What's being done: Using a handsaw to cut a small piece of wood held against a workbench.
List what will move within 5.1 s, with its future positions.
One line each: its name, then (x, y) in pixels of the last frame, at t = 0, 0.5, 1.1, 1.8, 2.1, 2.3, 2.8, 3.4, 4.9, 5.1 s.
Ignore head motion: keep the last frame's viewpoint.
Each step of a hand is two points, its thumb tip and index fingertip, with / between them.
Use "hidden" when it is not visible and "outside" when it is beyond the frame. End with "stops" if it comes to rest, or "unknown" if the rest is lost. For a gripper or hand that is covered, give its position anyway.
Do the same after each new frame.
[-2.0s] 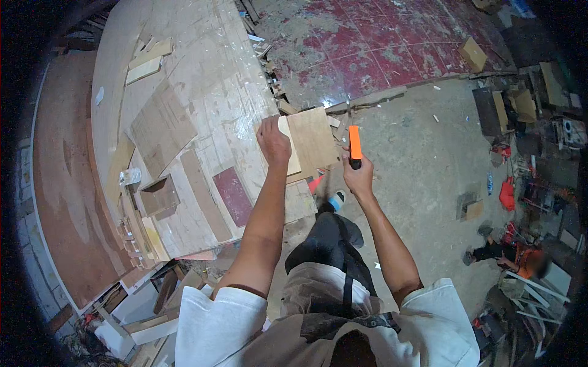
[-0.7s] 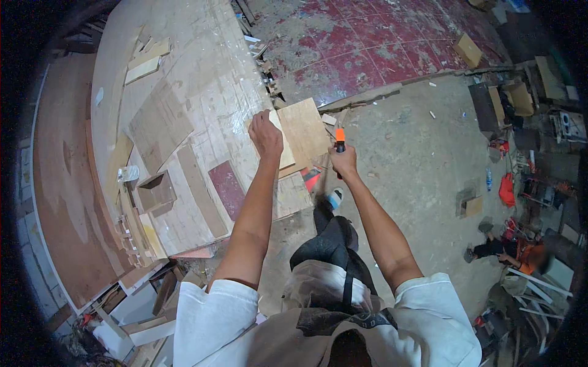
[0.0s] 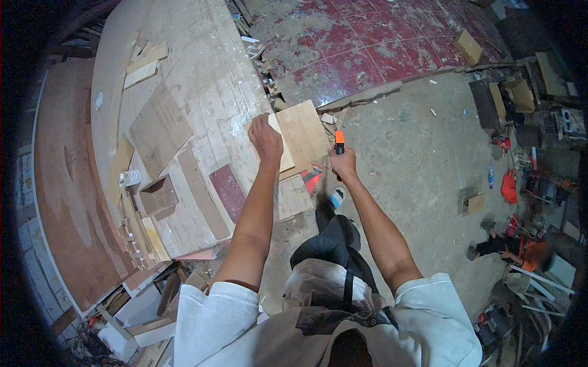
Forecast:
handsaw with orange and black handle: (339, 138) (341, 138) (306, 163) (275, 123) (272, 107) (273, 135) (289, 134) (293, 178) (297, 164) (296, 161)
right hand: (328, 149)/(331, 151) (334, 158)/(342, 147) (310, 203)/(312, 188) (277, 145)/(281, 138) (268, 130)/(271, 125) (277, 161)/(279, 151) (289, 171)/(291, 154) (293, 207)/(296, 198) (297, 194)/(301, 178) (296, 191)/(301, 177)

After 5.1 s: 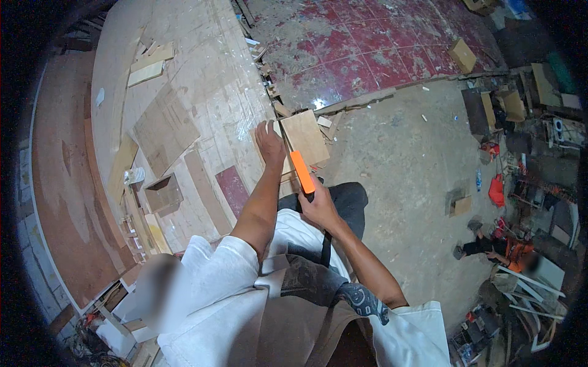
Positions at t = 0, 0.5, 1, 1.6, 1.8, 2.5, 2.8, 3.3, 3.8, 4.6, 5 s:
handsaw with orange and black handle: (300, 166) (298, 166) (288, 165) (288, 161) (292, 158) (289, 156) (294, 159) (291, 162) (293, 153) (295, 141) (288, 156)
right hand: (299, 193)/(303, 180) (297, 193)/(302, 180) (289, 193)/(292, 180) (288, 188)/(292, 176) (289, 185)/(294, 174) (288, 181)/(293, 171) (293, 184)/(297, 174) (287, 189)/(294, 174) (289, 183)/(295, 163) (308, 183)/(297, 156) (286, 187)/(292, 169)

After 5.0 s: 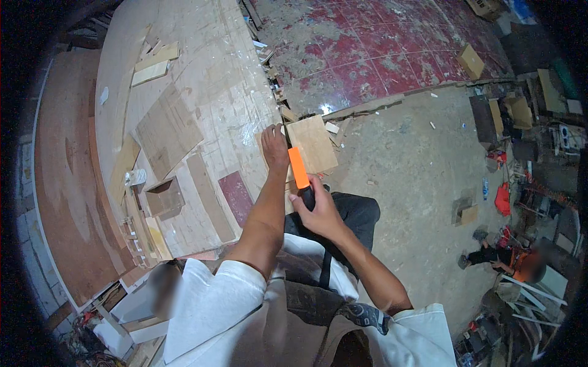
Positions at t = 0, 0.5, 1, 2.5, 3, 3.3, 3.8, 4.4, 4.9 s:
handsaw with orange and black handle: (297, 162) (299, 170) (302, 174) (303, 171) (306, 168) (305, 169) (297, 172) stops
left hand: (282, 135)/(280, 124) (281, 134)/(280, 124) (282, 136)/(281, 125) (280, 133)/(276, 122) (260, 160)/(256, 151) (273, 147)/(272, 135) (283, 137)/(281, 124) (284, 138)/(283, 125) unknown
right hand: (294, 195)/(301, 176) (297, 205)/(305, 186) (300, 209)/(307, 190) (301, 203)/(305, 189) (303, 201)/(308, 184) (302, 201)/(307, 184) (295, 207)/(301, 190) stops

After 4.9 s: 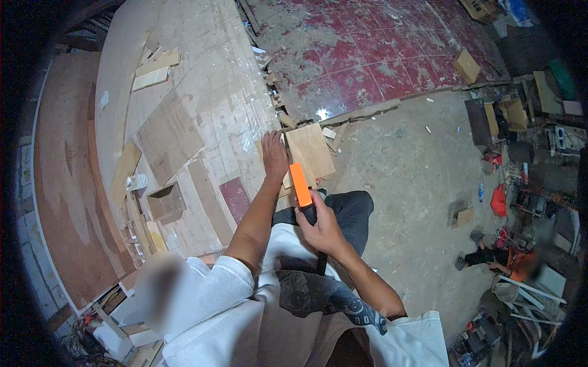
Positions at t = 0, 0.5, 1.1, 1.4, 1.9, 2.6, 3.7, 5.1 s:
handsaw with orange and black handle: (299, 179) (297, 178) (297, 179) (298, 178) (300, 177) (300, 177) (298, 157) (284, 121)
right hand: (296, 212)/(301, 193) (295, 212)/(297, 197) (295, 211)/(296, 198) (297, 210)/(299, 198) (298, 209)/(300, 196) (298, 207)/(300, 193) (299, 188)/(307, 165) (270, 103)/(270, 104)

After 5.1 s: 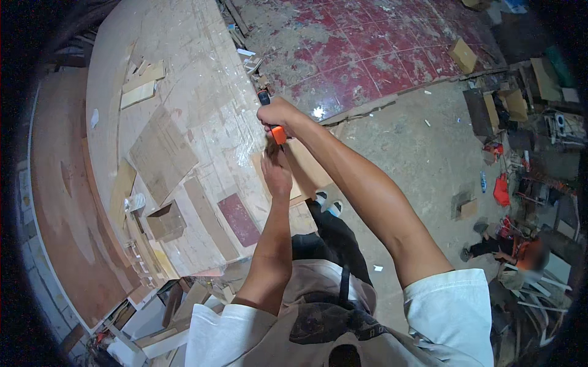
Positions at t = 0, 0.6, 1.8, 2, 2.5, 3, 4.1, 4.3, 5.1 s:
handsaw with orange and black handle: (278, 135) (278, 138) (289, 164) (291, 167) (297, 178) (329, 177) (298, 210) (303, 228) (264, 144)
left hand: (282, 156)/(274, 144) (284, 160)/(279, 144) (276, 162)/(272, 145) (275, 164)/(272, 144) (274, 167)/(271, 146) (274, 164)/(271, 145) (274, 162)/(270, 144) stops
right hand: (262, 116)/(262, 118) (265, 120)/(264, 120) (287, 183)/(287, 173) (290, 190)/(292, 186) (296, 197)/(300, 195) (331, 212)/(330, 200) (303, 253)/(304, 233) (306, 279)/(304, 249) (207, 119)/(206, 123)

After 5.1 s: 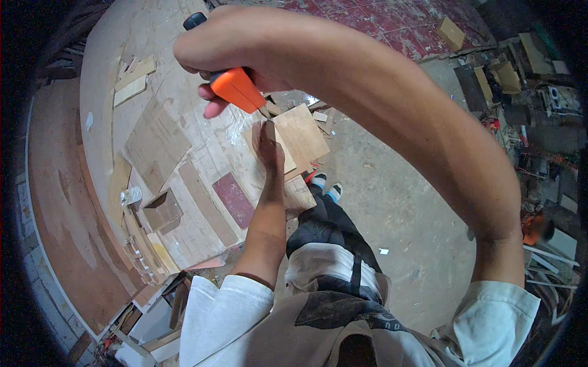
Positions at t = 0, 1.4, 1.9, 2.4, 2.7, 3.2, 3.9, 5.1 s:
handsaw with orange and black handle: (238, 90) (272, 120) (262, 115) (268, 133) (271, 131) (277, 139) (264, 108) (267, 103)
right hand: (184, 68)/(185, 77) (249, 106)/(250, 110) (255, 125)/(255, 114) (269, 155)/(268, 141) (268, 148)/(273, 151) (274, 155)/(273, 150) (260, 118)/(267, 123) (259, 114)/(266, 119)

